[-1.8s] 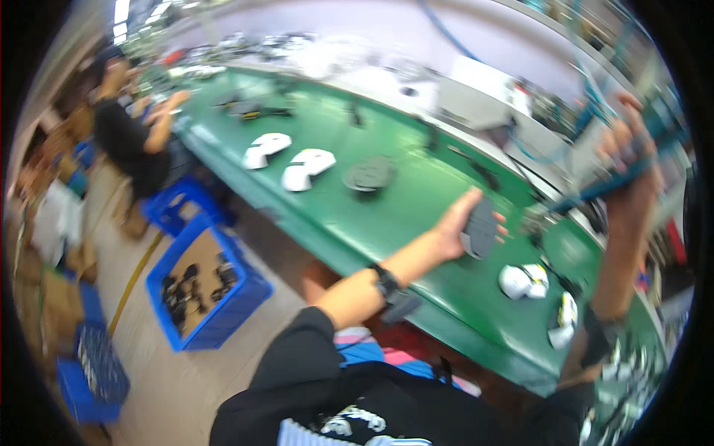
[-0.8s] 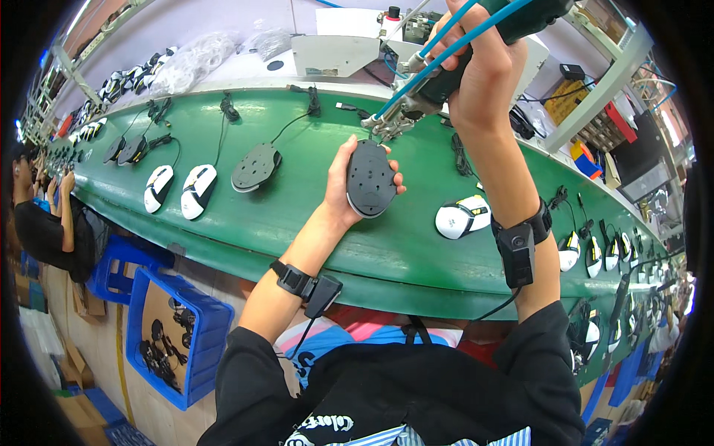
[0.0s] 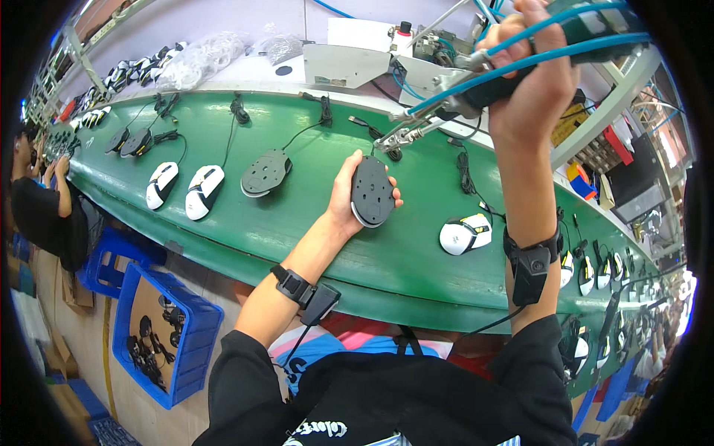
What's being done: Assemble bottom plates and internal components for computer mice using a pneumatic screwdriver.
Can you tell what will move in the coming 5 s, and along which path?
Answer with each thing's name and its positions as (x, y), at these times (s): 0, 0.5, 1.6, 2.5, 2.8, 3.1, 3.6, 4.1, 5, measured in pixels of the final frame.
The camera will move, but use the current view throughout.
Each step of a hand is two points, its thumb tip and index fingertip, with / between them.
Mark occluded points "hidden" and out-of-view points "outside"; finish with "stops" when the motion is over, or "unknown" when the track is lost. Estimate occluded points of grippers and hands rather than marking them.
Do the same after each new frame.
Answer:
wired mouse with dark gray bottom plate: (371, 192) (368, 197) (356, 194) (349, 197) (343, 186) (342, 187) (339, 188) stops
green pneumatic screwdriver: (524, 65) (481, 69) (501, 81) (423, 74) (511, 97) (484, 112) (483, 133) (496, 129) (479, 100)
left hand: (357, 153)/(387, 168) (355, 154)/(387, 172) (338, 151)/(376, 166) (333, 152)/(368, 170) (323, 145)/(353, 160) (323, 145)/(356, 160) (323, 144)/(359, 159) (320, 146)/(348, 161) (317, 149)/(349, 163)
right hand: (536, 3)/(525, 13) (467, 26)/(455, 35) (514, 13)/(493, 31) (384, 49)/(387, 48) (511, 45)/(492, 44) (465, 72)/(456, 75) (452, 91)/(450, 95) (512, 66)/(490, 63) (496, 26)/(472, 46)

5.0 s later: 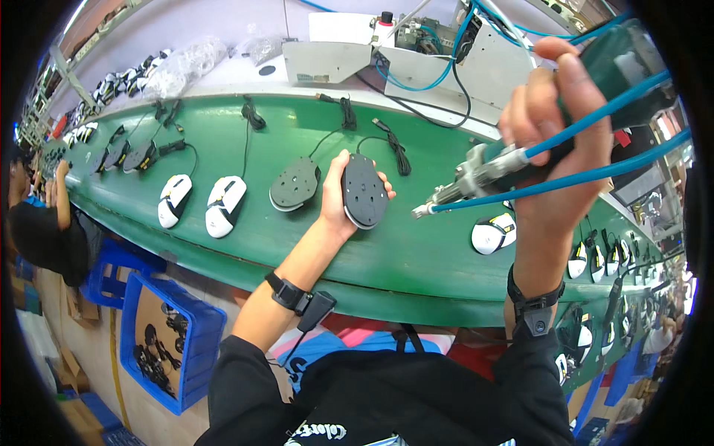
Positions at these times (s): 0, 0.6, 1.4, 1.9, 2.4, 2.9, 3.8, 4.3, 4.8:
wired mouse with dark gray bottom plate: (364, 192) (362, 187) (374, 186) (369, 186) (370, 186) (370, 188) (370, 198) (377, 201) (444, 177)
green pneumatic screwdriver: (547, 128) (512, 136) (559, 98) (510, 93) (552, 75) (523, 75) (575, 46) (590, 42) (614, 86)
left hand: (342, 150)/(376, 164) (340, 147)/(370, 162) (353, 147)/(380, 163) (347, 145)/(373, 163) (348, 145)/(376, 164) (348, 145)/(376, 167) (352, 153)/(380, 175) (366, 156)/(390, 179) (423, 135)/(450, 151)
right hand: (569, 61)/(545, 75) (519, 82)/(493, 86) (592, 17)/(560, 19) (560, 6)/(529, 18) outside/(561, 2) (572, 3)/(540, 10) unknown

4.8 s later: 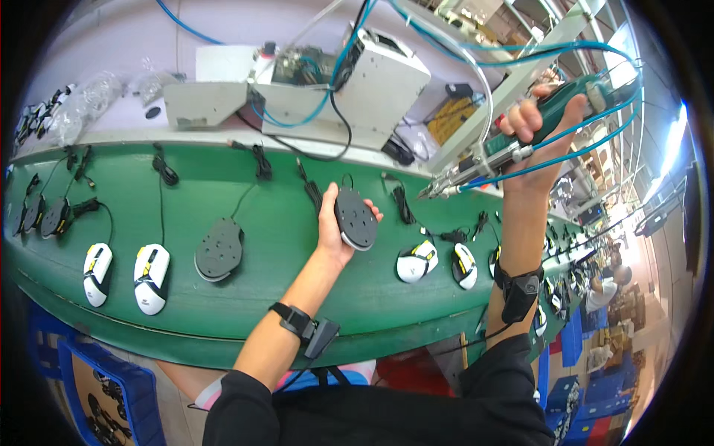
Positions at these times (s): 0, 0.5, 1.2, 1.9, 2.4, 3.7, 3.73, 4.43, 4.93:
wired mouse with dark gray bottom plate: (355, 219) (357, 226) (352, 231) (361, 247) stops
green pneumatic screwdriver: (533, 128) (528, 133) (554, 147) (566, 189) (532, 305) stops
left hand: (331, 180)/(359, 193) (337, 189)/(364, 201) (333, 194)/(360, 207) (355, 182)/(344, 168) (313, 51)/(322, 43) (309, 52)/(313, 47) (312, 55)/(315, 50) stops
right hand: (584, 101)/(541, 94) (583, 104)/(539, 92) (594, 125)/(551, 127) (599, 190)/(534, 156) (454, 69)/(453, 72) (366, 24)/(365, 21) (363, 25)/(360, 22) (338, 27)/(340, 29) (350, 27)/(350, 26)

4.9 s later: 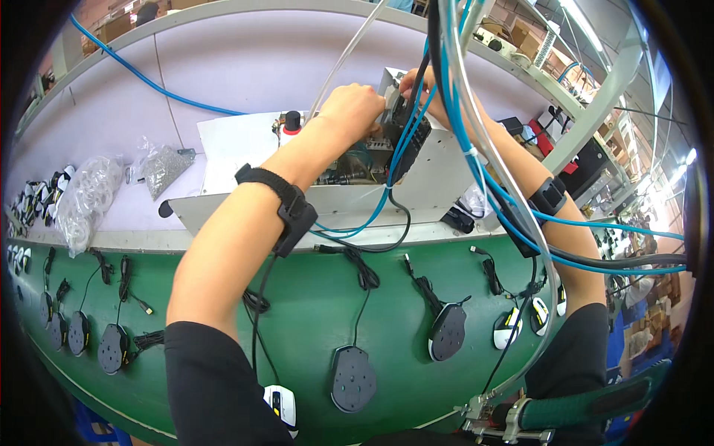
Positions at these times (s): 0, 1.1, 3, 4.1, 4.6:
left hand: (366, 126)/(364, 117) (340, 124)/(348, 117) (435, 122)/(433, 123) (400, 123)/(396, 112) (396, 121)/(400, 109)

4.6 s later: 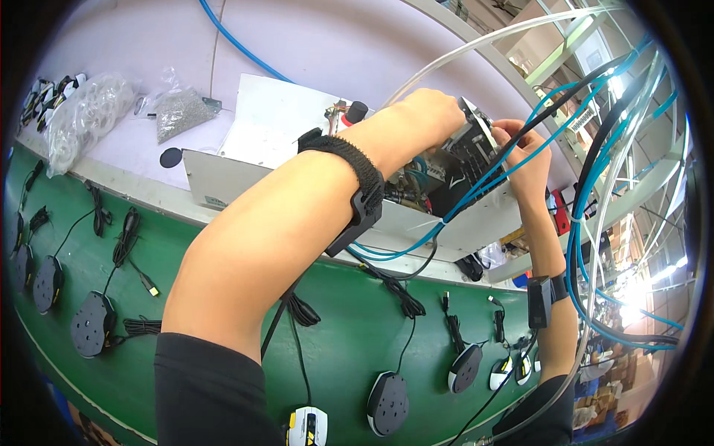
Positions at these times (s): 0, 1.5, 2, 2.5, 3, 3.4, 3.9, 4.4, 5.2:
wired mouse with dark gray bottom plate: (464, 368) (464, 368) (464, 368) (464, 368) (464, 368) (461, 359) (457, 350) (443, 367) (400, 397)
wired mouse with dark gray bottom plate: (388, 404) (388, 404) (388, 404) (388, 404) (388, 404) (388, 404) (388, 404) (388, 404) (373, 390)
white wired mouse with yellow accents: (307, 428) (307, 428) (307, 428) (307, 428) (307, 428) (307, 428) (307, 428) (307, 428) (321, 410)
white wired mouse with yellow accents: (221, 401) (221, 401) (221, 401) (221, 401) (221, 401) (220, 394) (225, 371) (236, 383) (243, 417)
left hand: (423, 145)/(430, 133) (441, 143)/(437, 134) (437, 149)/(436, 138) (426, 142)/(425, 130) (401, 373)/(422, 343) outside (265, 427)/(252, 405) (252, 422)/(254, 402) (321, 444)/(341, 431)
right hand: (497, 130)/(497, 129) (491, 128)/(489, 125) (494, 130)/(494, 128) (487, 126)/(487, 122) (543, 232)/(539, 224) (509, 381)/(508, 379) (475, 344)/(473, 335) (458, 362)/(454, 355) (406, 399)/(406, 398)

